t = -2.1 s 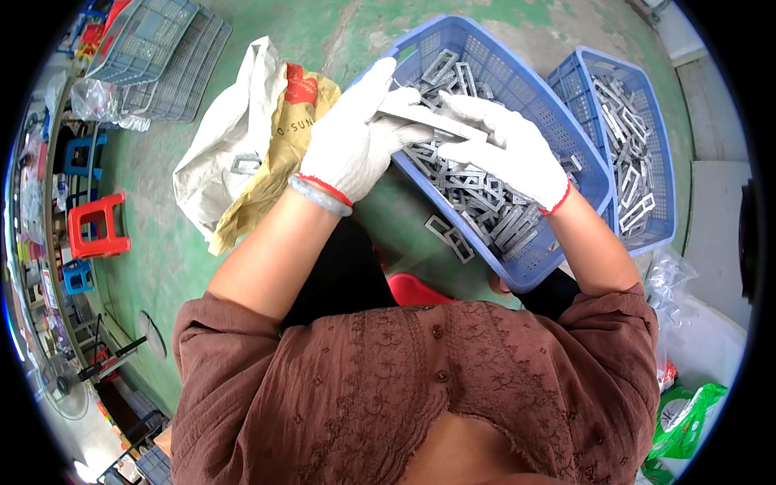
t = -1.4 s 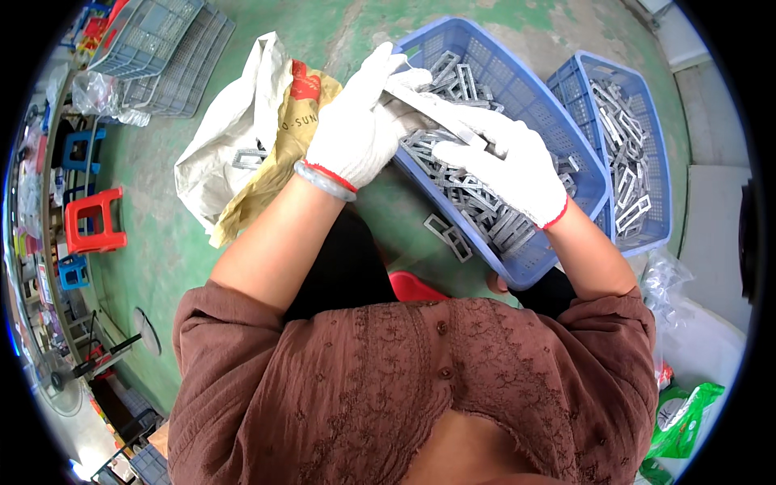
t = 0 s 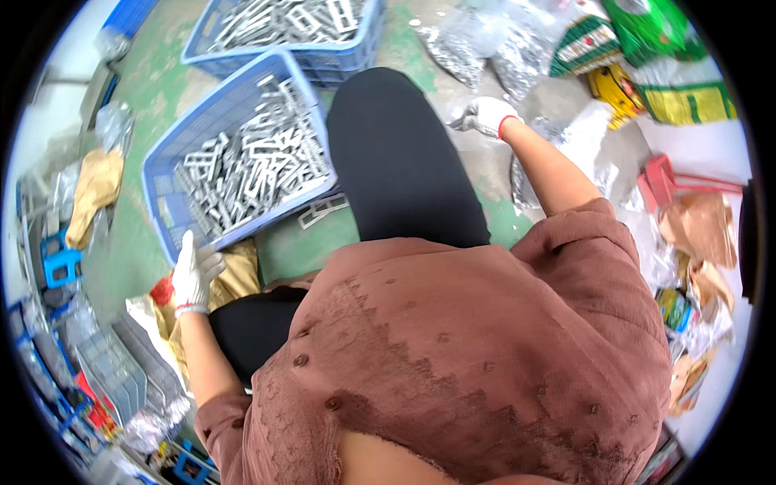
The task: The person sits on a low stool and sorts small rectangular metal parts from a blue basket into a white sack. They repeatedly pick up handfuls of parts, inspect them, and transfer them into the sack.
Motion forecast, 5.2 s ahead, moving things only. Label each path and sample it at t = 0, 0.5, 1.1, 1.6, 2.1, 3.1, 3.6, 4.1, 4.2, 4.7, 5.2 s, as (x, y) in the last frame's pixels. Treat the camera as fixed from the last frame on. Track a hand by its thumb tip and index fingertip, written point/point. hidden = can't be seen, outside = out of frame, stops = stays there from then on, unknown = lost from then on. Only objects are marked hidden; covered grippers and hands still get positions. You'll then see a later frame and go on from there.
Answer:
rectangular metal frame part: hidden hidden hidden (198, 160) (180, 204) (177, 228) (170, 240) (192, 233) (189, 235) (186, 243) (193, 248)
rectangular metal frame part: hidden hidden hidden hidden hidden hidden hidden (189, 139) (171, 163) (172, 194) (173, 189)
left hand: (185, 234)/(200, 239) (176, 217)/(200, 211) (174, 210)/(194, 202) (167, 212)/(176, 199) (169, 228)/(177, 204) (144, 231)/(161, 212) (136, 233)/(149, 206) (156, 216)/(165, 207) (150, 217)/(164, 206) (144, 227)/(157, 203) (145, 221)/(157, 196)
right hand: (466, 126)/(467, 122) (400, 55)/(404, 51) (290, 118)/(295, 115) (199, 142)/(213, 152) (178, 170)/(176, 178) (269, 123)/(276, 105) (273, 86)/(293, 78) (192, 138)/(198, 128) (170, 153)/(173, 151) (170, 160)/(183, 165) (163, 155)/(183, 163)

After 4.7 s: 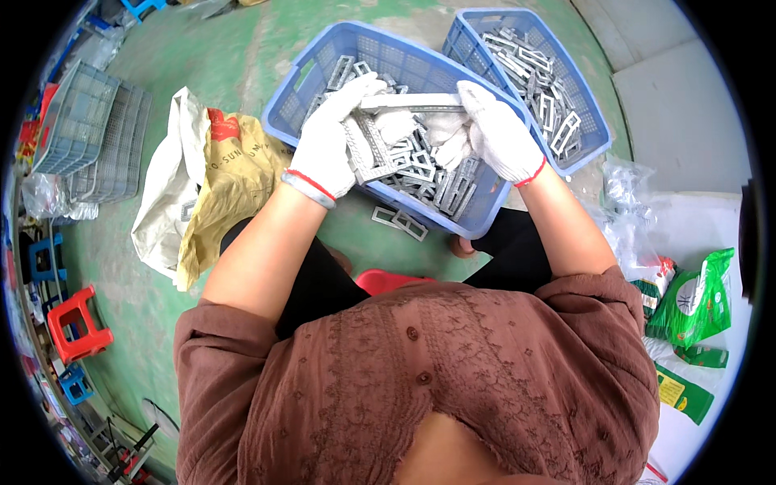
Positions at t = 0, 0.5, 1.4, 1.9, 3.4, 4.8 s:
rectangular metal frame part: (370, 148) (366, 158) (348, 129) (347, 145) (368, 162) (385, 152)
rectangular metal frame part: (412, 103) (417, 101) (360, 120) (360, 137) (375, 158) (387, 149)
rectangular metal frame part: hidden hidden hidden hidden (430, 98) (386, 142)
left hand: (360, 83)/(389, 86) (367, 80)/(394, 81) (323, 63)/(355, 75) (344, 87)/(367, 83) (361, 90)/(392, 90) (371, 85)/(397, 89)
right hand: (456, 90)/(431, 96) (460, 81)/(433, 94) (463, 101)/(461, 126) (468, 125)/(469, 126) (469, 91)/(452, 82) (431, 162)/(385, 134)

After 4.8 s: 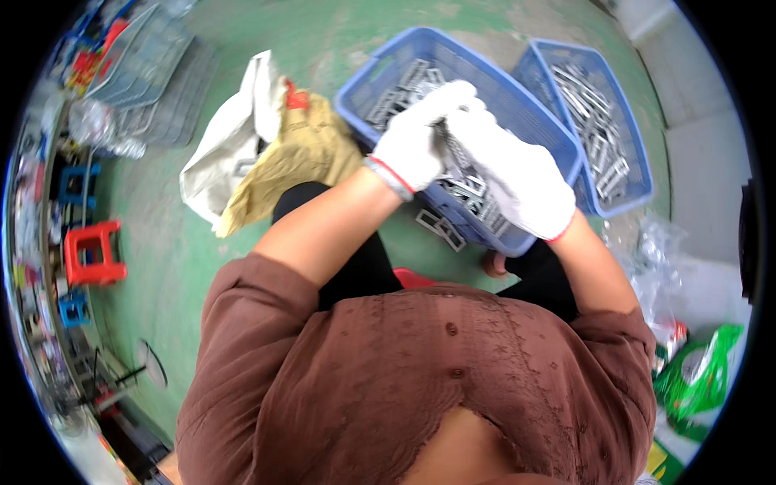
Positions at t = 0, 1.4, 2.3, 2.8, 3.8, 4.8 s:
rectangular metal frame part: hidden hidden (482, 156) (481, 136) (476, 103) (425, 92)
left hand: (452, 87)/(474, 98) (224, 79)/(236, 78) (438, 92)/(441, 90) (442, 103)/(449, 106) (455, 86)/(459, 76) (408, 39)/(437, 49)
right hand: (492, 168)/(459, 132) (504, 164)/(500, 153) (495, 160)/(497, 156) (505, 127)/(493, 124) (515, 122)/(484, 102) (457, 172)/(456, 170)

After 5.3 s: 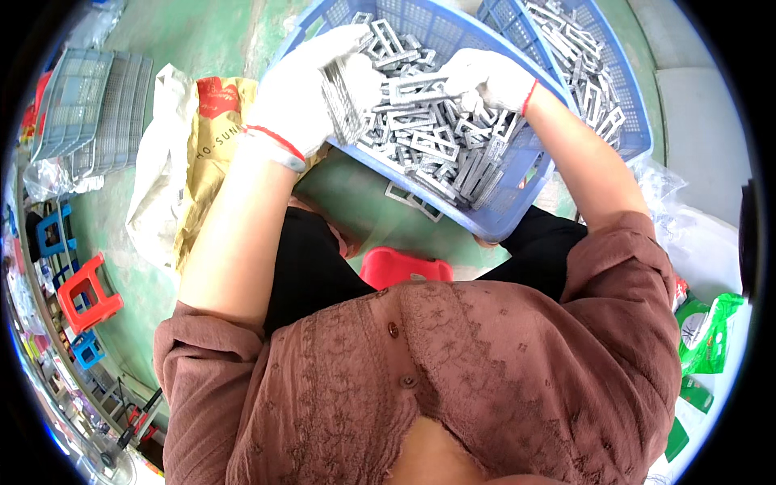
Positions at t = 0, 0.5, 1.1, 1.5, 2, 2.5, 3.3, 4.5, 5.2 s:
rectangular metal frame part: (342, 103) (367, 120) (376, 105) (366, 97) (354, 101) (368, 102) (315, 91) (407, 90) (425, 83)
rectangular metal frame part: (422, 89) (432, 69) (423, 93) (400, 74) (384, 84) (399, 83) (325, 75) (426, 62) (411, 55)
rectangular metal frame part: hidden hidden hidden hidden hidden hidden (511, 122) (500, 74) (560, 83)
left hand: (343, 34)/(365, 37) (376, 45)/(407, 50) (361, 23)/(408, 23) (344, 19)/(387, 4) (320, 24)/outside (342, 14)/(391, 13) outside outside (412, 100)/(413, 3)
right hand: (454, 84)/(445, 79) (490, 61)/(462, 55) (441, 104)/(407, 49) (465, 119)/(466, 74) (432, 185)/(434, 174) (433, 184)/(433, 179) (518, 124)/(477, 79) (451, 123)/(509, 31) (504, 128)/(567, 6)

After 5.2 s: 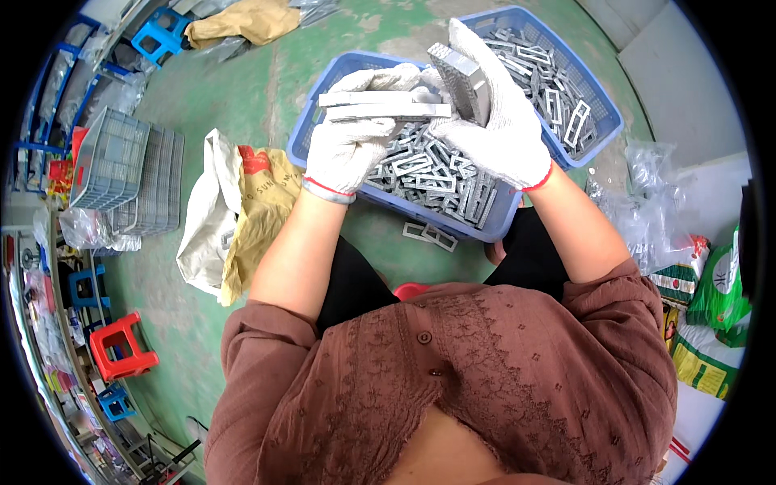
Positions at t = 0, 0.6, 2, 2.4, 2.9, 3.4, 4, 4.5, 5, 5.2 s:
white and yellow woven sack: (234, 212) (234, 212) (234, 212) (234, 212) (234, 212) (242, 230) (237, 230) (215, 219) (222, 232) (226, 226)
rectangular metal frame part: (388, 113) (373, 130) (393, 143) (391, 122) (200, 171) hidden hidden hidden hidden hidden
rectangular metal frame part: (376, 98) (378, 116) (400, 131) (394, 115) (200, 165) hidden hidden hidden hidden hidden
rectangular metal frame part: (461, 82) (451, 88) (429, 79) (408, 102) (199, 160) hidden hidden hidden hidden hidden
left hand: (382, 124)/(370, 68) (350, 132)/(374, 67) (377, 138)/(387, 66) (391, 136)/(388, 95) (176, 170)/(176, 149) (207, 217)/(190, 206) (202, 251)/(205, 254) (145, 227)/(150, 221) (169, 243)/(142, 222) (172, 226)/(165, 225)
right hand: (440, 124)/(447, 35) (463, 134)/(424, 84) (448, 103)/(446, 52) (434, 134)/(417, 67) (463, 111)/(457, 67) (385, 174)/(375, 138) (265, 224)/(268, 195) (216, 174)/(221, 177) (241, 225)/(244, 218) (245, 221)/(252, 206)

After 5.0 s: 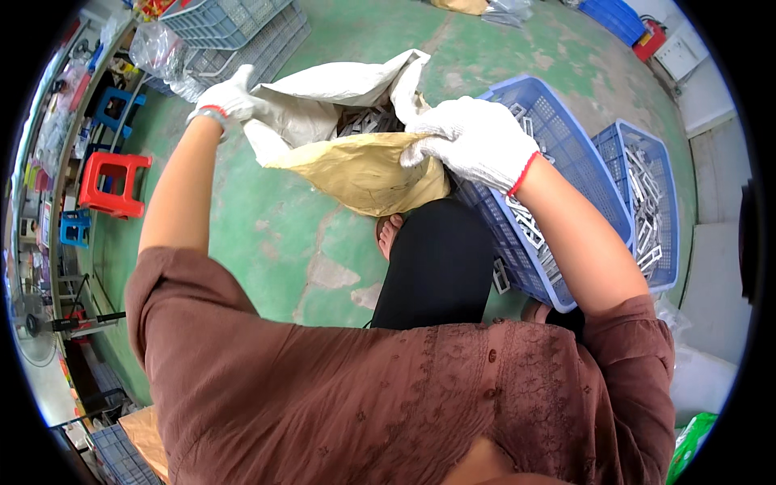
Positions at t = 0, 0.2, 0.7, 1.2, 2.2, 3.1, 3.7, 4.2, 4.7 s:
white and yellow woven sack: (352, 139) (353, 136) (341, 166) (355, 156) (350, 145) stops
rectangular metal frame part: hidden hidden hidden hidden hidden hidden (585, 229) (613, 207) (625, 194)
left hand: (266, 109)/(246, 70) (279, 95)/(267, 90) (240, 156)/(238, 161) (238, 113)/(240, 117) (591, 146)/(576, 72) (607, 180)/(601, 179) (602, 177)/(585, 184) (615, 178)/(614, 188) (618, 197)/(619, 156)
right hand: (418, 153)/(416, 148) (421, 153)/(426, 143) (416, 218)/(417, 217) (449, 148)/(445, 138) (623, 254)/(627, 231) (553, 256)/(550, 255) (580, 236)/(577, 235) (625, 229)/(623, 218) (630, 221)/(654, 173)

